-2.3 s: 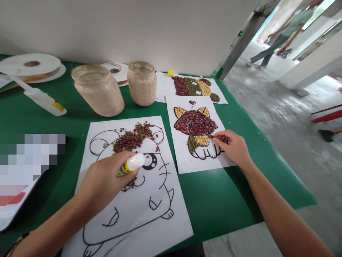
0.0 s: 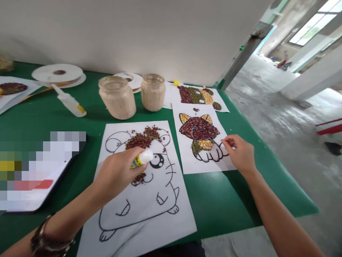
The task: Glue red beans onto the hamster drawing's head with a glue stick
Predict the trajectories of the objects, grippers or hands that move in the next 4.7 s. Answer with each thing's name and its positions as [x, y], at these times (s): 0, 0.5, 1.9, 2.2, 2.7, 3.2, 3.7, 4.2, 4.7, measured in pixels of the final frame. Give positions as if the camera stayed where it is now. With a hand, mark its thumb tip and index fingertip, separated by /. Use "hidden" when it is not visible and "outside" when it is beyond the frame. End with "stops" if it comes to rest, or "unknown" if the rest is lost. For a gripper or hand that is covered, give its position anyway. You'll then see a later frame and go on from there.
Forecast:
glue stick with yellow label: [142, 158] [140, 153] [137, 150] stops
small bean: hidden hidden hidden hidden hidden [146, 141] [142, 147] [141, 147] [179, 145]
left hand: [145, 159]/[143, 157] [141, 156]/[140, 152] [139, 151]/[138, 147] [139, 151]/[137, 148] [140, 152]/[138, 148] [142, 152]/[139, 153] [142, 154]/[139, 156] [137, 152]/[137, 151] [142, 151]/[137, 151]
right hand: [221, 140]/[224, 143] [178, 135]/[186, 143] [157, 127]/[157, 127] [156, 130]/[158, 128] [156, 135]/[154, 132] [148, 140]/[148, 143] [146, 149]/[145, 152] [143, 148]/[146, 151] [181, 140]/[182, 142]

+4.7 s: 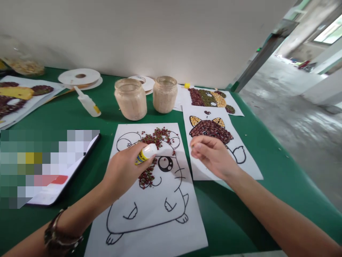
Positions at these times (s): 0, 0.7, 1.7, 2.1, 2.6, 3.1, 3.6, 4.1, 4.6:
small bean: [191, 149] [227, 149] [226, 149] hidden hidden hidden hidden hidden hidden
right hand: [194, 145]/[194, 147] [230, 151]/[226, 154] [229, 150]/[227, 153] [232, 152]/[230, 154] [216, 145]/[213, 153] [169, 137]/[166, 140] [173, 135]/[172, 137] [165, 153]/[166, 156] [165, 155]/[163, 159]

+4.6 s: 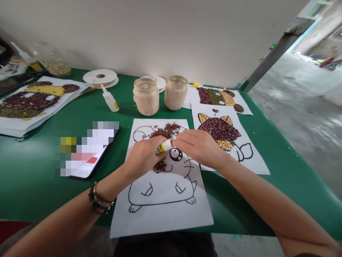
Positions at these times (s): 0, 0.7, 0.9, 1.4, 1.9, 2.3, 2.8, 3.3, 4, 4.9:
small bean: [174, 141] [172, 145] [172, 145] [210, 144] [236, 144] [234, 144] [234, 144] [234, 144] hidden hidden
right hand: [178, 142]/[176, 147] [173, 146]/[175, 149] [172, 147]/[176, 149] [217, 139]/[217, 139] [238, 145]/[237, 146] [235, 144]/[235, 146] [237, 145]/[234, 147] [236, 145]/[237, 147] [239, 146]/[235, 148] [238, 142]/[235, 145]

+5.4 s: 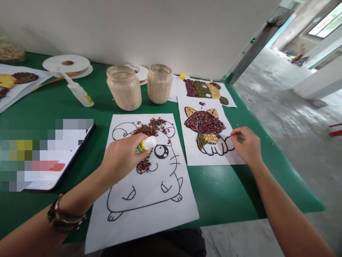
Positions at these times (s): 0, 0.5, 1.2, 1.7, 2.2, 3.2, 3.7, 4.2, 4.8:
glue stick with yellow label: [145, 145] [144, 142] [144, 141] [145, 141] [143, 141] [141, 140] [142, 140] [141, 139] [142, 142]
small bean: hidden hidden hidden [150, 133] [146, 135] [146, 138] [147, 139] [192, 138] [221, 137]
right hand: [235, 136]/[230, 137] [183, 131]/[184, 135] [165, 125]/[161, 129] [153, 133]/[151, 131] [154, 138]/[147, 140] [148, 140]/[142, 139] [149, 140]/[146, 139] [178, 125]/[178, 124] [224, 138]/[223, 138]

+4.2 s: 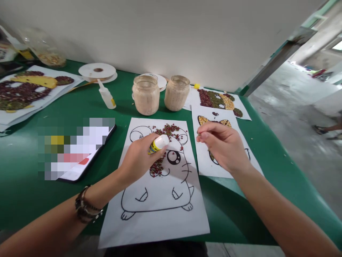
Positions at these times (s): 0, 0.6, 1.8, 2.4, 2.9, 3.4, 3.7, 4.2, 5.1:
small bean: [208, 148] [236, 150] hidden hidden hidden hidden hidden hidden hidden
small bean: hidden hidden hidden hidden hidden hidden [168, 136] [170, 140] [168, 144]
left hand: [164, 146]/[160, 146] [167, 147]/[162, 149] [166, 149]/[161, 150] [164, 143]/[157, 148] [164, 145]/[156, 149] [163, 146]/[159, 147] [166, 148]/[162, 148] [167, 149]/[162, 151] [167, 153]/[164, 151]
right hand: [199, 135]/[199, 133] [239, 151]/[237, 151] [234, 153]/[234, 151] [185, 140]/[180, 143] [176, 135]/[173, 136] [177, 134]/[176, 135] [172, 137]/[167, 137] [173, 143]/[165, 135] [176, 145]/[168, 148]

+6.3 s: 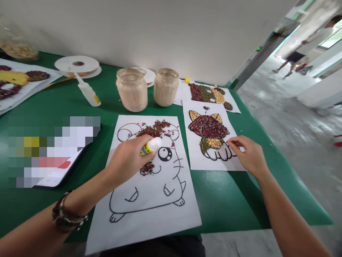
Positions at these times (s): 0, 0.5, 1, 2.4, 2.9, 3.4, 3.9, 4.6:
small bean: hidden hidden hidden hidden hidden [154, 143] [157, 143] [177, 144]
left hand: [156, 149]/[153, 146] [157, 150]/[153, 149] [156, 150]/[153, 147] [152, 146]/[149, 145] [154, 146]/[150, 147] [159, 152]/[156, 154] [154, 151]/[151, 149] [153, 150]/[151, 148]
right hand: [228, 143]/[226, 145] [225, 144]/[225, 145] [226, 144]/[225, 146] [170, 125]/[168, 129] [168, 125]/[167, 127] [159, 144]/[158, 146] [162, 144]/[160, 149] [174, 145]/[175, 146]

